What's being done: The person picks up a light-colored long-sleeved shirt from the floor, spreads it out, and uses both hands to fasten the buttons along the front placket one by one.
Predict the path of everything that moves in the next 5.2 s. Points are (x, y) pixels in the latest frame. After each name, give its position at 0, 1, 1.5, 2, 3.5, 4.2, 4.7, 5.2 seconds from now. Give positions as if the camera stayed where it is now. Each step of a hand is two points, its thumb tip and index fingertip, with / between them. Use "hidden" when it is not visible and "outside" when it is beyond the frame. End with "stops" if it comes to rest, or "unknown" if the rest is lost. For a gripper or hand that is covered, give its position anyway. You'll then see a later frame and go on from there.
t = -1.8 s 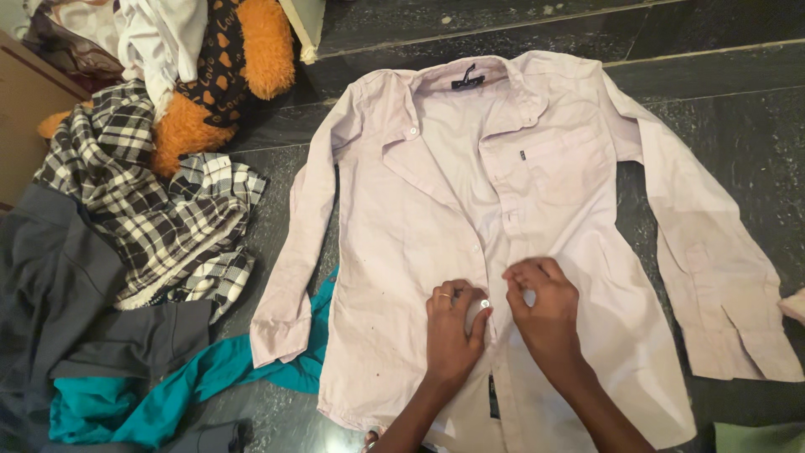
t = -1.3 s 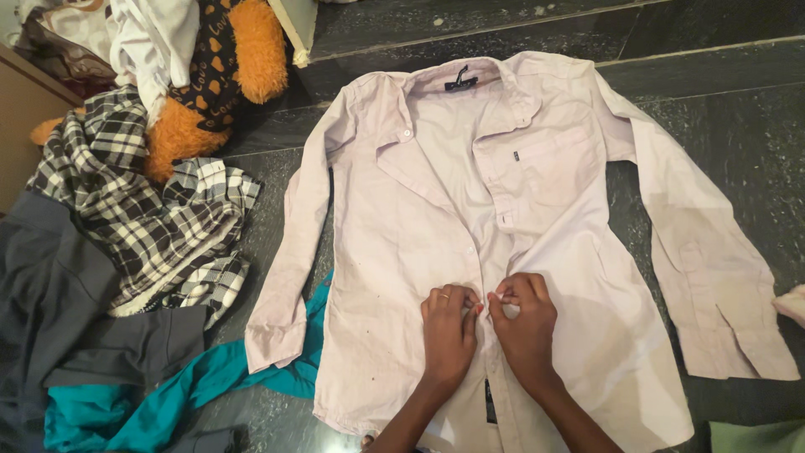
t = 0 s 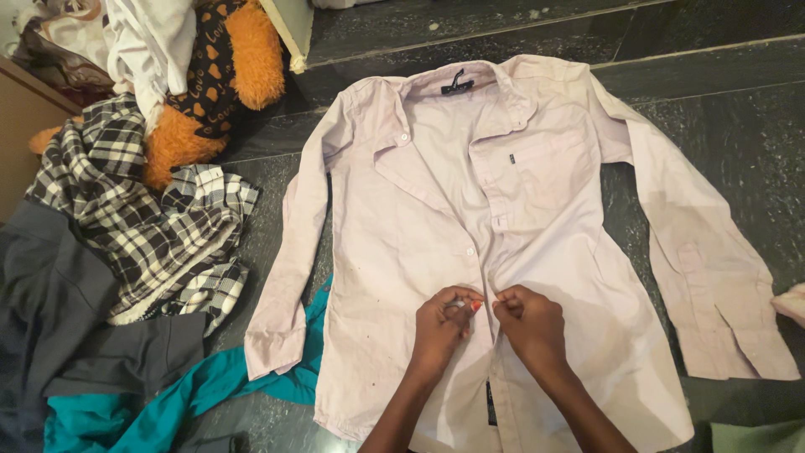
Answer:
pale pink long-sleeved button-up shirt: (482, 253) (481, 254) (479, 255) (478, 252) (476, 257) (487, 287) stops
left hand: (478, 304)/(480, 299) (478, 307)/(482, 302) (476, 307)/(477, 302) (479, 305)/(479, 302) (449, 319)/(442, 304) (436, 334)/(421, 342) (479, 282)/(476, 270) (486, 293)/(481, 282)
right hand: (496, 305)/(499, 300) (488, 303)/(496, 287) (489, 301)/(499, 287) (486, 304)/(504, 291) (520, 295)/(529, 273) (557, 333)/(594, 333) (496, 278)/(514, 255) (520, 255)/(524, 248)

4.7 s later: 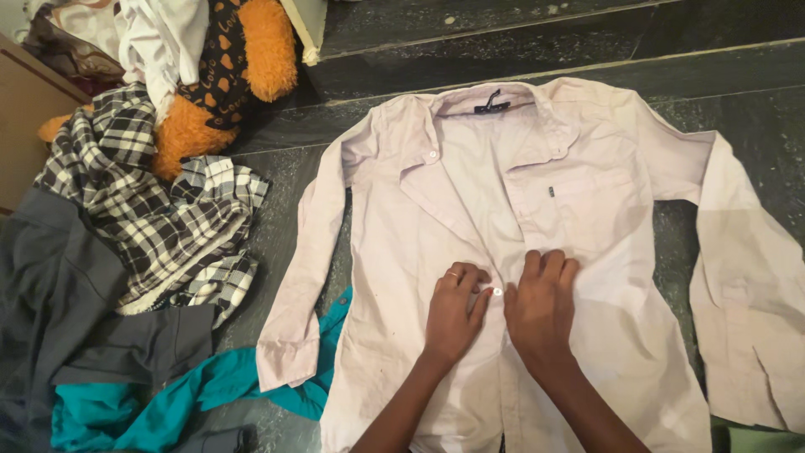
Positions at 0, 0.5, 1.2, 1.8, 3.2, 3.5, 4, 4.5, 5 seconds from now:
pale pink long-sleeved button-up shirt: (502, 289) (498, 291) (503, 276) (497, 275) stops
left hand: (491, 291)/(488, 279) (497, 303)/(493, 292) (492, 292)/(498, 281) (492, 276)/(490, 269) (481, 271)/(481, 264) (479, 270)/(478, 263) (480, 271)/(479, 264) (479, 272)/(479, 267) (493, 275)/(486, 271)
right hand: (508, 287)/(528, 265) (534, 264)/(538, 257) (499, 282)/(515, 274) (504, 282)/(504, 267) (497, 274)/(500, 265) (496, 273)/(500, 264) (495, 276)/(506, 250) (490, 278)/(500, 256) (495, 277)/(498, 261)

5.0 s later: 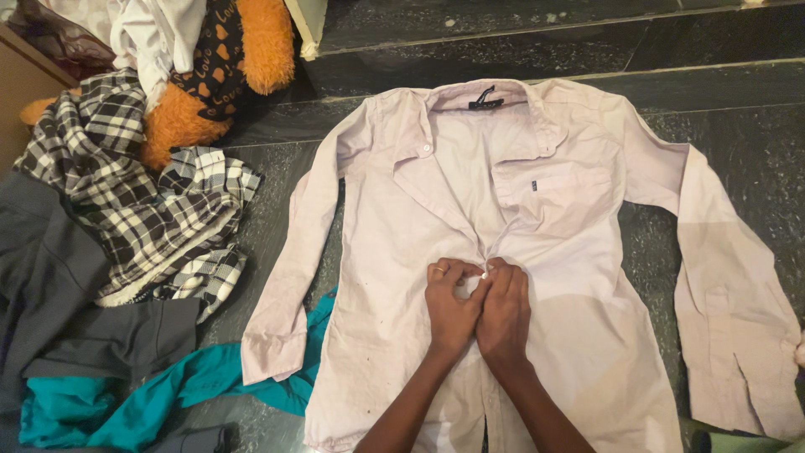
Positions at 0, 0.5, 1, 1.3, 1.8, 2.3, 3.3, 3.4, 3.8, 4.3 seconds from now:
left hand: (487, 276)/(480, 272) (482, 277)/(477, 272) (469, 280)/(474, 270) (471, 278)/(475, 269) (470, 279)/(475, 269) (475, 280)/(471, 267) (466, 293)/(452, 273) (458, 278)/(452, 268) (461, 255)/(469, 226) (464, 259)/(473, 221)
right hand: (489, 278)/(492, 262) (483, 283)/(490, 273) (487, 289)/(488, 274) (485, 284)/(489, 275) (482, 285)/(488, 281) (495, 284)/(494, 278) (491, 289)/(514, 277) (492, 274)/(511, 268) (498, 242)/(512, 231) (506, 231)/(504, 219)

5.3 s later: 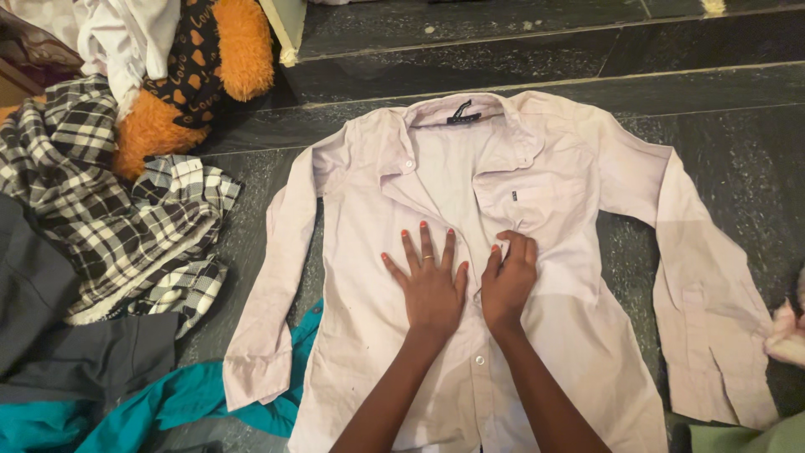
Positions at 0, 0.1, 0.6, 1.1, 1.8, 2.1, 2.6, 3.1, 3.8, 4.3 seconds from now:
left hand: (464, 265)/(449, 231) (466, 267)/(451, 232) (476, 265)/(460, 229) (463, 252)/(462, 236) (463, 248)/(463, 241) (461, 248)/(465, 240) (463, 247)/(465, 240) stops
right hand: (496, 249)/(502, 235) (493, 250)/(502, 235) (487, 234)/(494, 230) (474, 240)/(477, 237) (475, 243)/(482, 238) (474, 247)/(476, 236) (471, 248)/(474, 231) (467, 251)/(467, 236) stops

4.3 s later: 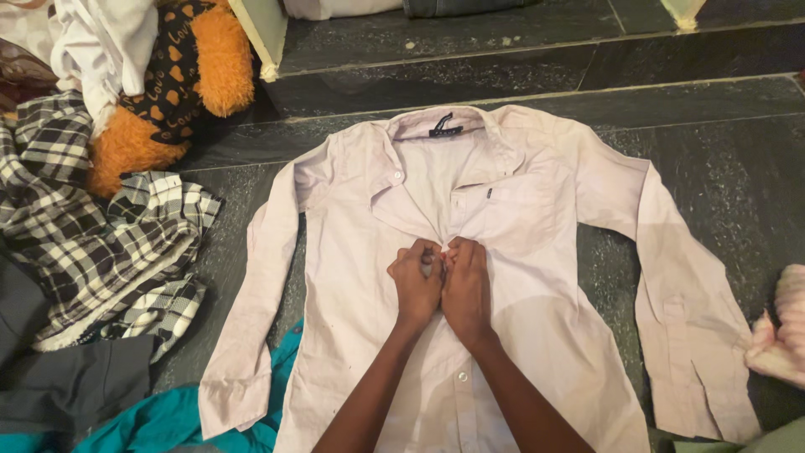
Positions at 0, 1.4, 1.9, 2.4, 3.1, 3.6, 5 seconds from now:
pale pink long-sleeved button-up shirt: (454, 311) (456, 313) (461, 347) (463, 370) stops
left hand: (441, 258)/(441, 252) (445, 270)/(434, 242) (449, 306)/(435, 270) (439, 325)/(432, 293) (429, 294)/(444, 253) (445, 297)/(437, 248) (443, 268)/(439, 249)
right hand: (449, 258)/(451, 248) (450, 269)/(457, 245) (452, 302)/(469, 265) (461, 321)/(469, 285) (463, 320)/(468, 290) (444, 262)/(476, 249) (452, 258)/(463, 247)

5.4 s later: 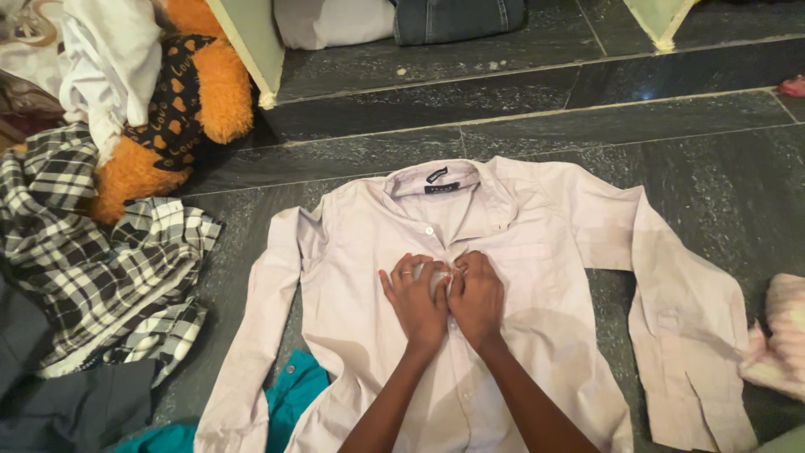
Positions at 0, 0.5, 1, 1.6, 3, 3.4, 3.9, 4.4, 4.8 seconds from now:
pale pink long-sleeved button-up shirt: (464, 385) (462, 385) (464, 384) (466, 383) (466, 384) (467, 386) (468, 387) (469, 399) (465, 430)
left hand: (446, 280)/(442, 268) (441, 278)/(440, 270) (441, 276)/(440, 271) (440, 276)/(438, 270) (438, 278)/(435, 273) (440, 278)/(434, 273) (441, 279)/(429, 268) (444, 292)/(424, 262) (442, 336)/(419, 302)
right hand: (457, 272)/(460, 264) (451, 276)/(453, 265) (451, 275)/(455, 261) (454, 276)/(453, 263) (450, 280)/(449, 268) (449, 282)/(449, 272) (453, 279)/(452, 273) (450, 289)/(461, 259) (456, 321)/(458, 294)

